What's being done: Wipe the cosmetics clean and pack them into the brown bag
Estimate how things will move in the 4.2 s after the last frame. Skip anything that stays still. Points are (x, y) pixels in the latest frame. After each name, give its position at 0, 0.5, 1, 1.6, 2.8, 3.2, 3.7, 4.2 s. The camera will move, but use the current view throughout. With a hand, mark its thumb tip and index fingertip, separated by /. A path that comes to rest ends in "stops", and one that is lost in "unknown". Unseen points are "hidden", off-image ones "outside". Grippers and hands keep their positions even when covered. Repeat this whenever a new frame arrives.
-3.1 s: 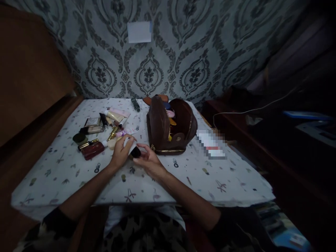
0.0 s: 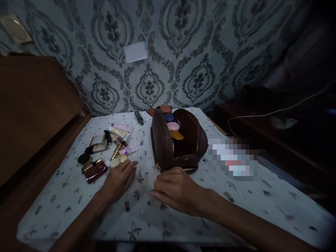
white wipe: hidden hidden hidden hidden (115, 148) (111, 148) (116, 155) (110, 156)
wide pale pink tube: (123, 127) (123, 127) (129, 128) (119, 118) (123, 166) (129, 164) (130, 165) (126, 171)
left hand: (134, 169)/(138, 163) (110, 143)/(113, 143) (131, 131)/(131, 127) (118, 114)/(119, 114) (114, 141)/(120, 138) (107, 144)/(110, 137) (121, 146)/(123, 144) (107, 144)/(112, 150)
right hand: (149, 191)/(160, 195) (128, 168)/(129, 169) (137, 165)/(132, 168) (138, 164)/(135, 161) (127, 181)/(122, 175) (132, 170)/(129, 165) (132, 168)/(129, 167) (124, 184)/(126, 175)

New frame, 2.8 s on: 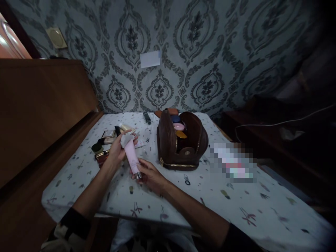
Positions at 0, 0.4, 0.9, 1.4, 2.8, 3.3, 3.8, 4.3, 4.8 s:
white wipe: (126, 139) (122, 139) (127, 145) (122, 145) (133, 158) (141, 162) (141, 175) (139, 183) (146, 179)
wide pale pink tube: (132, 156) (137, 154) (137, 156) (134, 160) (136, 143) (151, 150) (148, 158) (153, 169) (247, 117)
left hand: (126, 133)/(131, 131) (119, 136)/(122, 130) (133, 137)/(133, 137) (121, 134)/(124, 140) (139, 145)/(141, 146) (147, 155)/(147, 154) (152, 167)/(152, 166) (151, 185)/(151, 176) (159, 177)/(159, 176)
right hand: (136, 164)/(131, 161) (140, 157)/(137, 155) (140, 156)/(137, 156) (133, 167)/(134, 163) (137, 161)/(137, 161) (146, 151)/(148, 151) (150, 152)/(152, 159) (161, 158)/(157, 163) (284, 104)/(269, 114)

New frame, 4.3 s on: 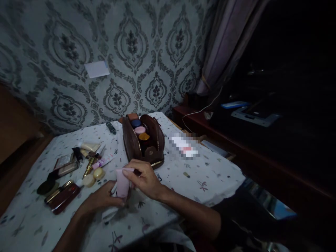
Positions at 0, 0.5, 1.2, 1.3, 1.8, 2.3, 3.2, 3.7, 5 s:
white wipe: (111, 206) (118, 198) (118, 195) (118, 195) (119, 195) (120, 194) (119, 195) (118, 197) (108, 145)
wide pale pink tube: (123, 183) (174, 115) (134, 122) (134, 123) (134, 129) (131, 126) (132, 124) stops
dark green bottle: (111, 127) (111, 127) (111, 127) (111, 127) (111, 127) (111, 127) (111, 127) hidden (109, 136)
left hand: (125, 201)/(125, 191) (130, 189)/(132, 187) (131, 185)/(132, 185) (130, 185)/(132, 185) (131, 185)/(132, 186) (129, 186)/(131, 186) (129, 186)/(131, 186) (131, 185)/(132, 185) (111, 132)/(109, 129)
right hand: (123, 171)/(122, 177) (189, 102)/(185, 110) (135, 110)/(136, 116) (135, 113)/(136, 119) (136, 124)/(136, 128) (134, 121)/(133, 124) (135, 120)/(134, 122) (135, 118)/(136, 120) (127, 186)/(122, 190)

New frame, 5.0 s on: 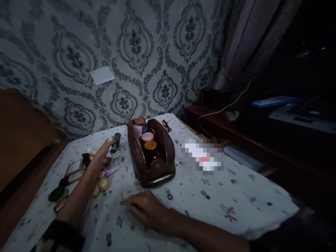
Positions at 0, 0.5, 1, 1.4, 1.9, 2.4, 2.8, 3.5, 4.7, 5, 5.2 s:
white wipe: (113, 154) (107, 203) (100, 199) (96, 196) (85, 189) (98, 191) (85, 197) (82, 198) (89, 194) (88, 208) (78, 203)
dark green bottle: (116, 143) (107, 190) (111, 212) (111, 203) (101, 195) (109, 192) (94, 198) (90, 201) (92, 185) (90, 194) (89, 197)
left hand: (116, 140)/(114, 137) (114, 205)/(110, 184) (115, 187)/(118, 182) (101, 173)/(108, 175) (85, 172)/(90, 173) (103, 177)/(95, 168) (80, 172)/(88, 176) (69, 171)/(84, 179) (97, 184)/(105, 174) (90, 182)/(103, 177) (66, 170)/(83, 172)
right hand: (129, 207)/(123, 210) (111, 187)/(111, 186) (109, 190)/(109, 191) (115, 184)/(112, 194) (111, 187)/(113, 193) (108, 201)/(111, 186) (105, 199)/(107, 196) (100, 210)/(107, 203) (103, 199)/(108, 201) (107, 201)/(108, 208) (114, 197)/(107, 217)

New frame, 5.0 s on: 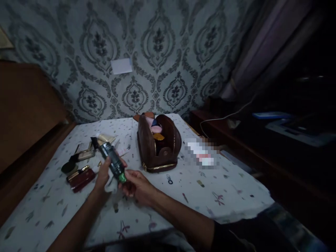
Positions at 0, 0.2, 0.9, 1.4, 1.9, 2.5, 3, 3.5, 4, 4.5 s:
white wipe: (109, 175) (104, 168) (113, 165) (122, 178) (110, 181) (105, 187) (113, 190) (108, 192) (96, 210) hidden
dark green bottle: (114, 162) (114, 163) (129, 172) (130, 177) (122, 181) (120, 185) (123, 186) (120, 191) (119, 200) (165, 146)
left hand: (113, 154)/(119, 154) (97, 140)/(107, 145) (109, 144)/(116, 149) (125, 183)/(122, 175) (115, 189)/(112, 177) (115, 196)/(112, 185) (119, 196)/(116, 184) (120, 204)/(121, 189) (108, 194)/(108, 188) unknown
right hand: (126, 170)/(122, 179) (133, 168)/(123, 184) (134, 170)/(135, 176) (130, 177)/(130, 180) (129, 185)/(125, 177) (127, 190)/(124, 179) (128, 187)/(129, 179) (128, 195)/(123, 183) (136, 193)/(132, 183) (192, 147)/(191, 141)

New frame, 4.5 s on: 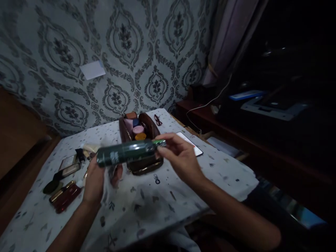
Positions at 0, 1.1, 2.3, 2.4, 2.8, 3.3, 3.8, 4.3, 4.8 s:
white wipe: hidden (128, 153) (108, 171) (109, 174) (113, 176) hidden hidden hidden (71, 161)
dark green bottle: (128, 152) (131, 126) hidden hidden hidden hidden hidden hidden hidden
right hand: (155, 147)/(155, 140) (130, 125)/(127, 122) (146, 134)/(140, 131) (139, 141)/(132, 137) (108, 179)/(101, 181) (111, 181)/(103, 182) stops

